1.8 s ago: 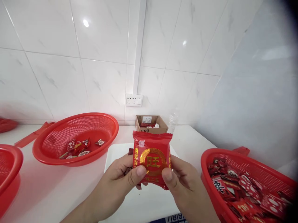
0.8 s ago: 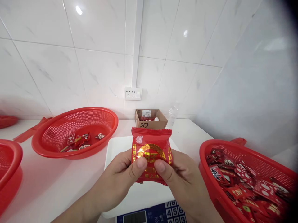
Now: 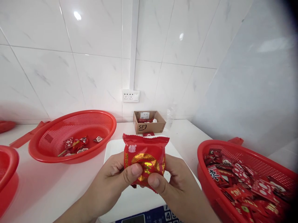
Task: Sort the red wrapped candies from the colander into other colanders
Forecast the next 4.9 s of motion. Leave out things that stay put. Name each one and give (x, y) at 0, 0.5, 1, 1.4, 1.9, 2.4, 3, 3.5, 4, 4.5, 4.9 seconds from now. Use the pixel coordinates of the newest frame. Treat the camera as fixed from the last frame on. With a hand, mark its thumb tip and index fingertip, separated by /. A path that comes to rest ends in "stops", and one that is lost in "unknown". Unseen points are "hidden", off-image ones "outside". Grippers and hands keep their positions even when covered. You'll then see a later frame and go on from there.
large red packet with gold emblem: (145, 161) (147, 159) (153, 167) (151, 169) (147, 167) (148, 167) (147, 164) (142, 154) (148, 155) (148, 145) (150, 149)
maroon candy with white lettering: hidden hidden (129, 163) (131, 158) (125, 157) (125, 157) (127, 154) (121, 148) (127, 160) (127, 156) (127, 155)
left hand: (141, 163)/(145, 181) (141, 163)/(154, 162) (152, 168)/(163, 165) (149, 168)/(159, 161) (145, 165)/(148, 164) (148, 163)/(147, 161) (145, 156)/(145, 155) (135, 146)/(139, 145) (148, 155)/(153, 150) (142, 152)/(151, 158) (143, 155)/(153, 163)
right hand: (145, 176)/(135, 176) (146, 175)/(143, 179) (155, 165)/(145, 161) (152, 163)/(149, 171) (147, 165)/(144, 168) (156, 158)/(148, 161) (153, 151)/(150, 160) (148, 150)/(143, 157) (157, 148)/(152, 157) (154, 151)/(143, 162) (154, 154)/(161, 182)

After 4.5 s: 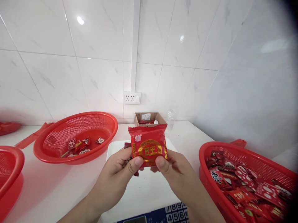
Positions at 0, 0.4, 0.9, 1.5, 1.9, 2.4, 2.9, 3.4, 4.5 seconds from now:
large red packet with gold emblem: (149, 146) (151, 151) (140, 159) (145, 162) (145, 165) (148, 161) (168, 153) (159, 162) (164, 169)
left hand: (143, 154)/(153, 159) (145, 156)/(155, 165) (146, 159)/(150, 169) (151, 163)/(162, 169) (150, 165)/(164, 169) (147, 156)/(156, 155) (135, 149)/(140, 141) (145, 160)/(126, 126) (135, 157)/(145, 146)
right hand: (155, 153)/(145, 163) (155, 155)/(162, 183) (141, 172)/(133, 181) (145, 173)/(132, 174) (146, 178)/(135, 181) (152, 161)/(142, 162) (169, 138)/(166, 149) (158, 144)/(157, 143) (155, 151)/(154, 143)

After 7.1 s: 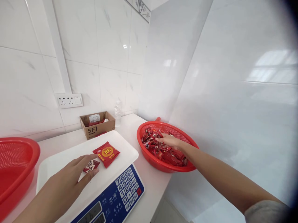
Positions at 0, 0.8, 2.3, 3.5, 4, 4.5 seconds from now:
maroon candy with white lettering and seam: hidden (86, 146) (63, 150) (59, 164) (71, 155) (64, 152)
small red candy with cartoon face: hidden (83, 160) (103, 159) (88, 170) stops
small bright red candy: hidden (86, 143) (103, 147) (77, 153) (81, 149) (96, 149)
left hand: (93, 165)/(96, 159) (89, 153)/(90, 137) (71, 144)/(70, 145) (80, 153)/(82, 161) (64, 150)/(72, 144) (65, 149)/(62, 145)
right hand: (154, 138)/(153, 137) (82, 144)/(78, 156) (100, 150)/(104, 155) (75, 160)/(90, 166) (88, 145)/(100, 159) (96, 151)/(103, 157)

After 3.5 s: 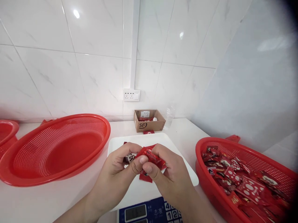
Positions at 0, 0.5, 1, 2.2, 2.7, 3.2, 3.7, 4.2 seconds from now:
maroon candy with white lettering and seam: (130, 155) (138, 150) (133, 144) (137, 144) (147, 158) (151, 153) stops
small bright red candy: (152, 158) (157, 156) (154, 150) (149, 155) hidden hidden hidden hidden
left hand: (147, 154)/(148, 162) (135, 144)/(138, 139) (134, 142)/(131, 137) (137, 149)/(138, 148) (138, 159)/(147, 168) (140, 149)/(142, 137) (147, 159)/(147, 141) (147, 161)/(146, 145)
right hand: (143, 160)/(151, 170) (158, 149)/(163, 168) (150, 150)/(156, 160) (154, 143)/(148, 146) (154, 156)/(155, 164) (157, 152)/(158, 161) (159, 150)/(155, 157) (160, 150)/(159, 161)

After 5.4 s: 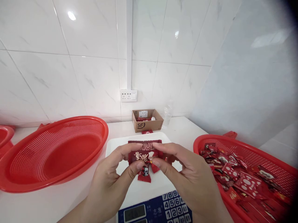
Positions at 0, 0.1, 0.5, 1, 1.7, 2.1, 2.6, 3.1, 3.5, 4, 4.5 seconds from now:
maroon candy with white lettering and seam: (145, 152) (145, 152) (146, 152) (147, 153) (146, 155) (143, 151) (140, 159) (147, 154) (147, 157) (148, 161) (147, 166)
left hand: (139, 160)/(141, 147) (139, 160)/(140, 147) (139, 161)/(143, 151) (137, 161)/(141, 158) (138, 161)/(138, 168) (139, 156)/(134, 162) (139, 161)/(137, 154) (139, 163)/(140, 152) (139, 165)/(140, 154) (139, 168)/(142, 160) (137, 167)/(144, 163)
right hand: (154, 156)/(150, 146) (153, 157)/(150, 148) (155, 157)/(152, 155) (155, 158)/(154, 161) (155, 161)/(158, 170) (154, 164)/(149, 173) (144, 161)/(142, 156) (154, 154)/(155, 143) (155, 161)/(154, 141) (156, 164)/(150, 150) (156, 165)/(152, 158)

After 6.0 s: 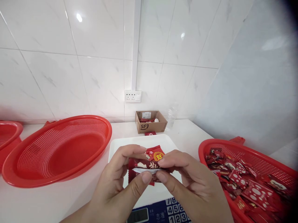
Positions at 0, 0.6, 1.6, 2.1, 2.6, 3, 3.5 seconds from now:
maroon candy with white lettering and seam: (149, 169) (150, 167) (154, 168) (153, 166) stops
left hand: (148, 169)/(148, 153) (141, 162)/(143, 151) (139, 153)/(147, 157) (143, 154)/(148, 161) (145, 155)/(149, 156) (148, 161)/(151, 158) (149, 160)/(151, 156)
right hand: (158, 170)/(158, 167) (158, 167)/(158, 156) (171, 160)/(161, 176) (165, 158)/(151, 166) (162, 160)/(148, 160) (161, 162)/(148, 164) (158, 165)/(148, 163)

